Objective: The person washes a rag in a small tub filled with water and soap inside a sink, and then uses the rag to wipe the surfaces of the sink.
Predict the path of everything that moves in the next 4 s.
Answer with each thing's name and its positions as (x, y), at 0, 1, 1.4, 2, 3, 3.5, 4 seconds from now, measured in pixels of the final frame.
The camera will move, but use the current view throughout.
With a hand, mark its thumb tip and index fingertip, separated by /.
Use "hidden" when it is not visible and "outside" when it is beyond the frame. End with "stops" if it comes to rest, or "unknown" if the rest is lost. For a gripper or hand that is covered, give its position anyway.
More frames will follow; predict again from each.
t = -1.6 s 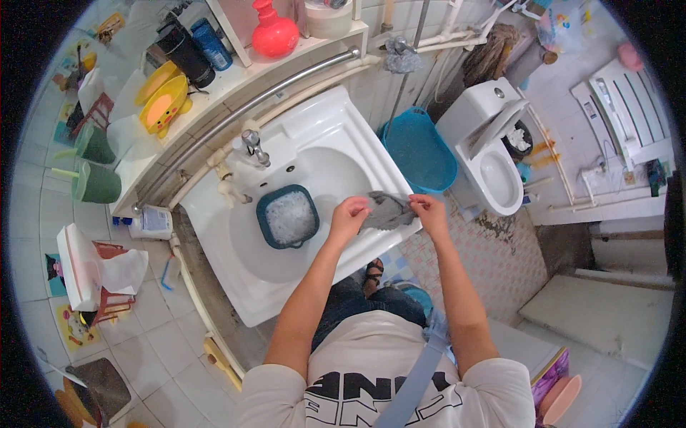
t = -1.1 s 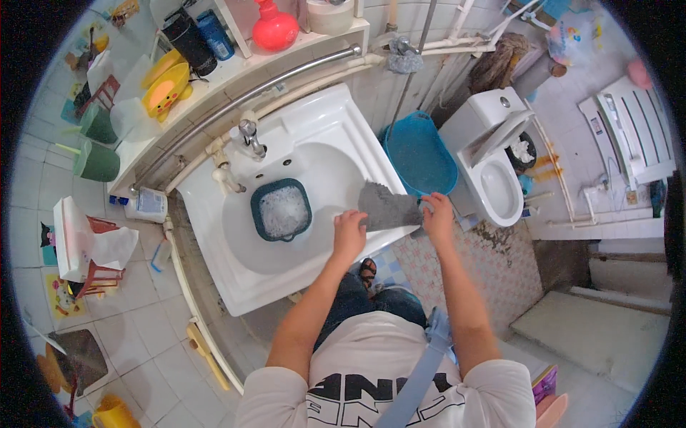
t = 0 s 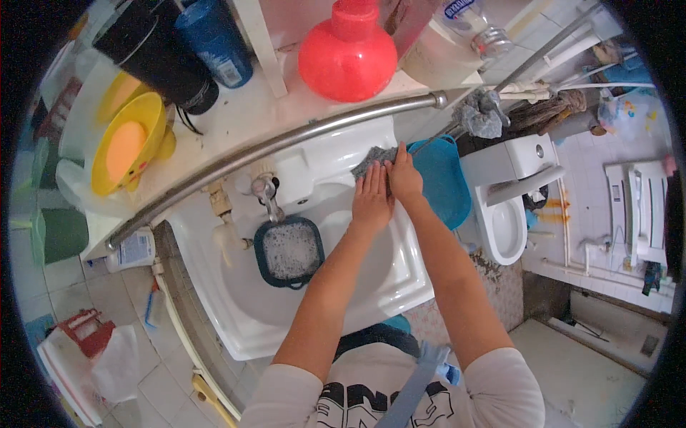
gray cleaning rag: (378, 164) (400, 230) (379, 164) (394, 211) (390, 162) (359, 153) (357, 148)
left hand: (394, 197)/(385, 170) (408, 259)/(402, 236) (389, 195)/(381, 166) (400, 248)/(396, 221) (398, 197)/(392, 165) (347, 183)/(345, 159) (355, 176)/(354, 152)
right hand: (388, 165)/(406, 146) (405, 236)/(430, 214) (383, 164)/(406, 141) (403, 219)/(428, 195) (397, 167)/(413, 163) (354, 180)/(359, 153) (356, 175)/(362, 150)

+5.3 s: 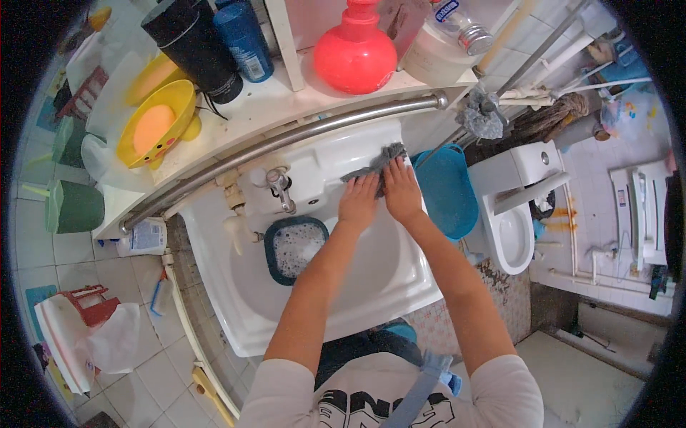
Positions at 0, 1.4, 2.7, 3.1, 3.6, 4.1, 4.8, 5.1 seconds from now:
gray cleaning rag: (378, 169) (388, 173) (412, 257) (411, 280) (362, 298) (419, 273) (399, 264) (390, 279)
left hand: (377, 197)/(374, 174) (396, 207)/(389, 181) (416, 289)/(415, 267) (413, 305)/(415, 288) (365, 319)/(365, 309) (422, 300)/(426, 285) (397, 303)/(389, 273) (387, 314)/(382, 288)
right hand: (389, 186)/(389, 166) (397, 195)/(395, 174) (424, 279)/(422, 259) (423, 301)/(423, 289) (373, 321)/(372, 309) (432, 300)/(430, 285) (395, 312)/(398, 267) (384, 315)/(392, 281)

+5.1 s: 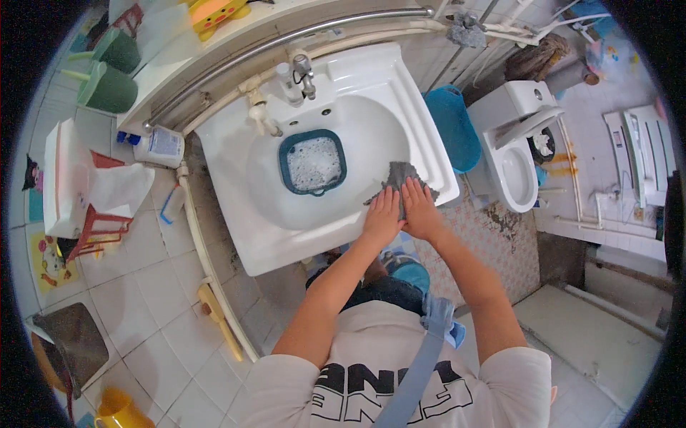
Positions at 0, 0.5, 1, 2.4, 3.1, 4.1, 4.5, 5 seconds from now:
gray cleaning rag: (402, 184) (336, 224) (384, 203) (257, 229) (261, 221) (321, 212) (339, 210) (268, 242)
left hand: (402, 221)/(394, 192) (336, 248)/(333, 229) (377, 222)/(376, 204) (272, 248)/(254, 232) (282, 245)/(264, 229) (337, 224)/(329, 218) (351, 229)/(334, 211) (286, 262)/(267, 251)
right hand: (399, 223)/(404, 186) (346, 249)/(342, 227) (398, 221)/(387, 203) (282, 257)/(271, 236) (289, 252)/(275, 226) (339, 246)/(335, 212) (356, 237)/(342, 209) (293, 264)/(275, 247)

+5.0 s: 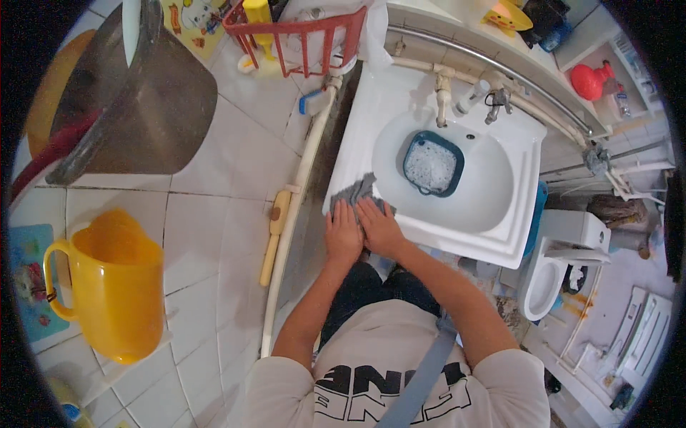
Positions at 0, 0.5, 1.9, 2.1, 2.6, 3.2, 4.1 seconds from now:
gray cleaning rag: (358, 197) (363, 153) (373, 127) (378, 113) (377, 114) (404, 102) (417, 151)
left hand: (360, 225)/(351, 204) (362, 177)/(361, 154) (370, 147)/(363, 121) (377, 128)/(369, 104) (377, 127)/(371, 107) (397, 109)/(405, 92) (416, 145)/(425, 139)
right hand: (365, 231)/(361, 206) (358, 203)/(365, 173) (375, 163)/(374, 146) (381, 146)/(380, 131) (382, 146)/(382, 129) (398, 131)/(402, 111) (411, 170)/(417, 146)

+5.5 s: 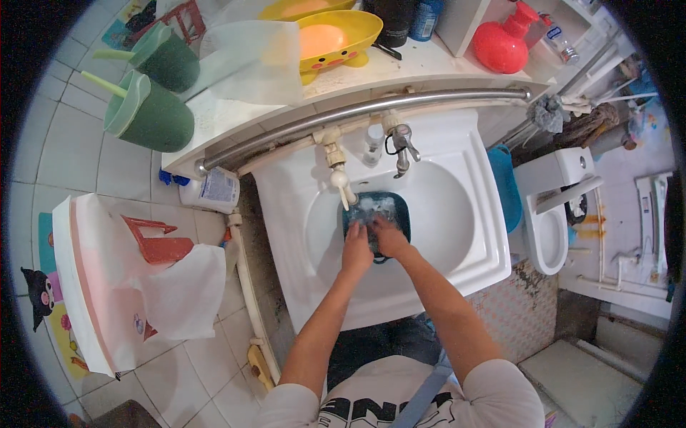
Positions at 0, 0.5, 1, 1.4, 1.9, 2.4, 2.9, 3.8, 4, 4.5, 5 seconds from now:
gray cleaning rag: (370, 225) (370, 239) (376, 233) (376, 239) (380, 238) (385, 236) (381, 243) (363, 233) (375, 245) (377, 232) (374, 239)
left hand: (364, 246)/(363, 225) (365, 240)/(364, 226) (368, 237)/(366, 222) (371, 237)/(371, 231) (380, 242)/(376, 229) (371, 237)/(370, 234) (370, 234)/(369, 233) (365, 262)/(366, 252) (370, 253)/(369, 244) (354, 209)/(364, 209) (344, 220)/(368, 216)
right hand: (382, 237)/(374, 226) (379, 240)/(377, 235) (384, 228)/(385, 228) (384, 237)/(384, 241) (391, 234)/(392, 234) (403, 225)/(404, 224) (390, 238)/(391, 237) (376, 240)/(376, 229) (380, 246)/(380, 240) (380, 236)/(387, 230) (382, 235)/(384, 233)

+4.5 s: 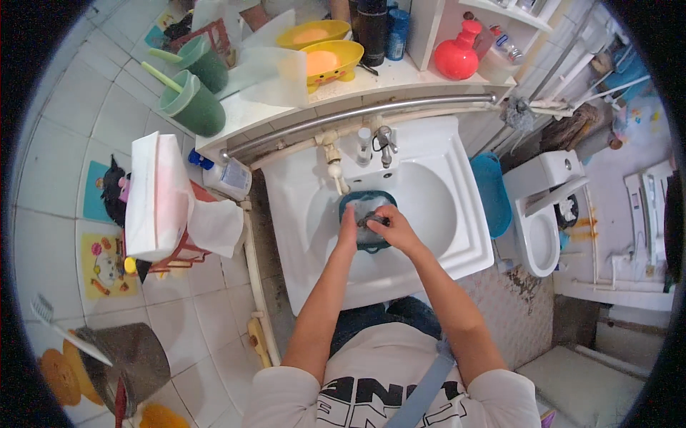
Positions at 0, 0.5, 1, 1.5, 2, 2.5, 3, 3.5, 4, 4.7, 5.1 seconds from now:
gray cleaning rag: (367, 224) (363, 229) (374, 224) (370, 226) (370, 229) (375, 231) (381, 231) (387, 251) (390, 283) (342, 289) (426, 270)
left hand: (346, 204)/(356, 206) (338, 214)/(359, 212) (364, 207)/(380, 214) (358, 206)/(374, 219) (361, 211)/(373, 223) (368, 224)/(365, 219) (368, 226)/(361, 219) (367, 251)/(361, 243) (365, 284)/(360, 268) (341, 295)/(334, 278) (422, 281)/(419, 265)
right hand: (368, 224)/(375, 221) (369, 222)/(371, 221) (374, 222)/(379, 203) (372, 218)/(367, 218) (371, 222)/(367, 223) (391, 224)/(387, 224) (406, 222)/(400, 225) (417, 256)/(412, 247) (409, 274)/(407, 261) (359, 320)/(346, 290) (430, 298)/(432, 269)

